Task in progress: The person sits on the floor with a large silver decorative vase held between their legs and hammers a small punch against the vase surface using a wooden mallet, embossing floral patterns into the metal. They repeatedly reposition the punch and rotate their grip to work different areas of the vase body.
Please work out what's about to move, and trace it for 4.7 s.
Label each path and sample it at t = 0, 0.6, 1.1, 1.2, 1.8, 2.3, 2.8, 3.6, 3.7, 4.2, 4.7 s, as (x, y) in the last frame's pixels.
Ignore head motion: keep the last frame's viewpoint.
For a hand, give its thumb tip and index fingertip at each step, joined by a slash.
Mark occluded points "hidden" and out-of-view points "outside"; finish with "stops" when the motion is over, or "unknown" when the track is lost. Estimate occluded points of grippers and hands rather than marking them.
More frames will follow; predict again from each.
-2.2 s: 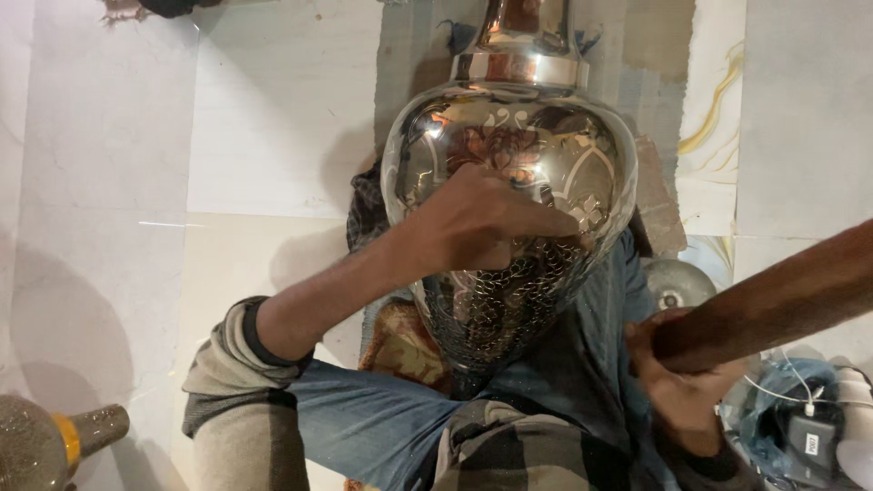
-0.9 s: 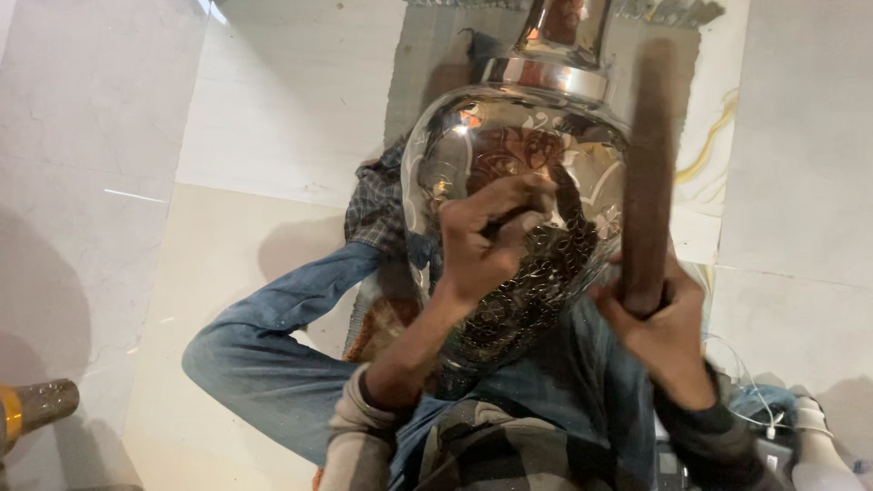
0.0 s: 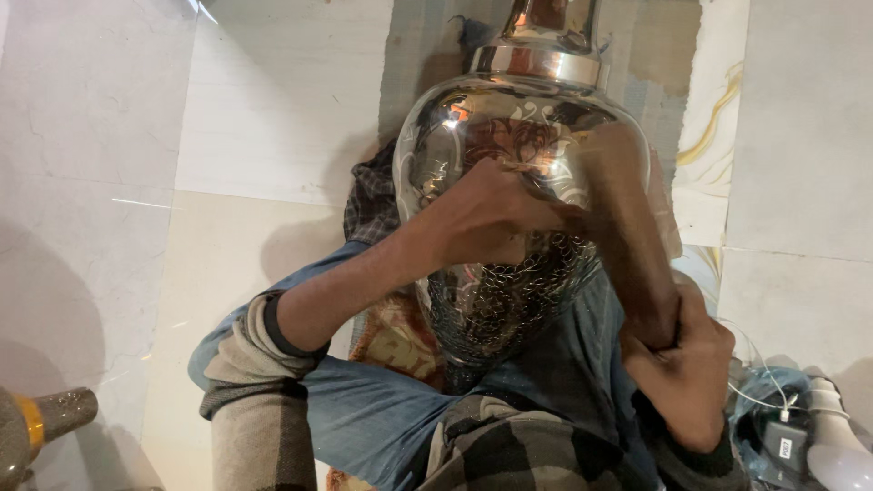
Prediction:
wooden mallet stick: (632, 235) (642, 298) (739, 327) (719, 323) (643, 267) (763, 174) (589, 184) (665, 219) (730, 246) (658, 320) (635, 280)
small metal punch: (561, 224) (582, 243) (584, 247) (584, 249) (584, 239) (582, 213) (575, 216) (565, 220) (564, 227) (557, 259) (576, 226)
left hand: (520, 227)/(595, 224) (556, 232)/(603, 249) (557, 230)/(597, 244) (559, 231)/(598, 247) (537, 216)/(598, 233) (531, 214)/(584, 201) (500, 220)/(520, 199) (521, 223)/(573, 208) (516, 228)/(582, 222) (524, 241)/(565, 253) (537, 212)/(597, 216)
right hand: (628, 316)/(655, 297) (569, 327)/(585, 319) (590, 333)/(611, 328) (591, 330)/(616, 327) (607, 328)/(626, 321) (661, 280)/(682, 254) (716, 274)/(713, 225) (627, 294)/(651, 280) (617, 302)/(640, 296) (590, 327)/(615, 331) (575, 335)/(594, 320)

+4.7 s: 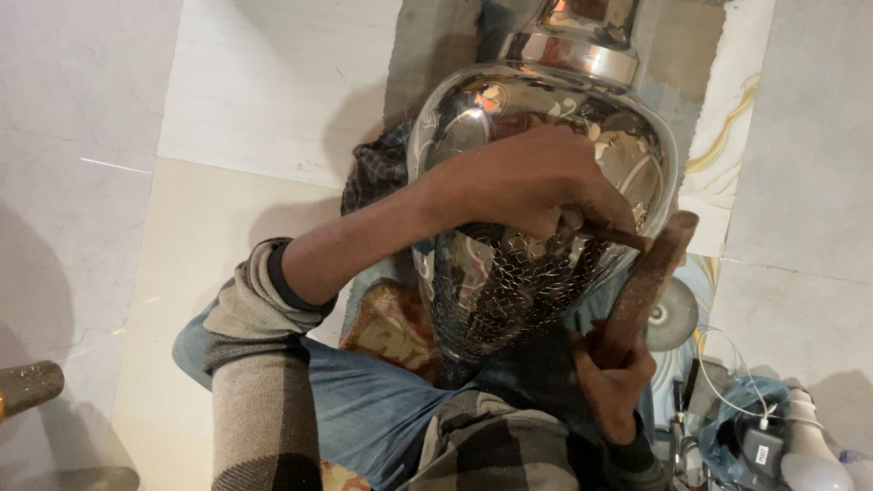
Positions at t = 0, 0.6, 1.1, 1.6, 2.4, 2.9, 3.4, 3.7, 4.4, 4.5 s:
wooden mallet stick: (647, 289) (661, 281) (774, 251) (622, 171) (677, 159) (770, 318) (653, 290) (718, 264) (722, 175) (638, 193)
small metal punch: (611, 236) (611, 244) (599, 225) (554, 196) (570, 214) (584, 253) (584, 211) (594, 223) (567, 207) (549, 202)
left hand: (568, 217)/(637, 228) (567, 222)/(625, 236) (548, 227)/(612, 217) (517, 206)/(558, 181) (521, 227)/(573, 199) (542, 230)/(608, 248) (531, 225)/(608, 207) (536, 219)/(614, 221) (534, 216)/(573, 196) (504, 196)/(559, 180)
right hand: (581, 340)/(600, 326) (616, 340)/(635, 332) (661, 323)/(678, 313) (705, 285)/(720, 241) (672, 271)/(695, 234) (635, 332)/(665, 328) (580, 347)/(599, 336) (616, 336)/(640, 319) (676, 285)/(699, 263) (685, 288)/(705, 259)

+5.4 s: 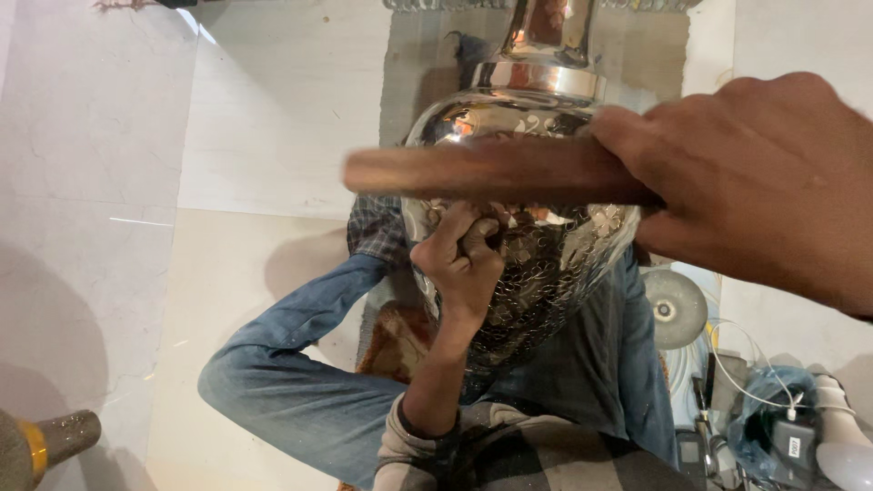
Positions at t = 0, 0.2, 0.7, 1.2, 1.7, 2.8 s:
wooden mallet stick: (511, 172) (500, 185) (610, 146) (602, 257) (754, 211) (521, 175)
small metal punch: (488, 214) (490, 223) (528, 217) (534, 210) (539, 203) (490, 220)
left hand: (474, 215)/(486, 197) (475, 219)/(489, 204) (488, 233)/(526, 199) (490, 239)/(548, 222) (488, 218)/(549, 200) (466, 217)/(482, 195)
right hand: (671, 211)/(650, 160) (630, 221)/(607, 155) (652, 271)/(675, 230) (608, 334)/(635, 311) (631, 314)/(651, 293) (658, 230)/(651, 177)

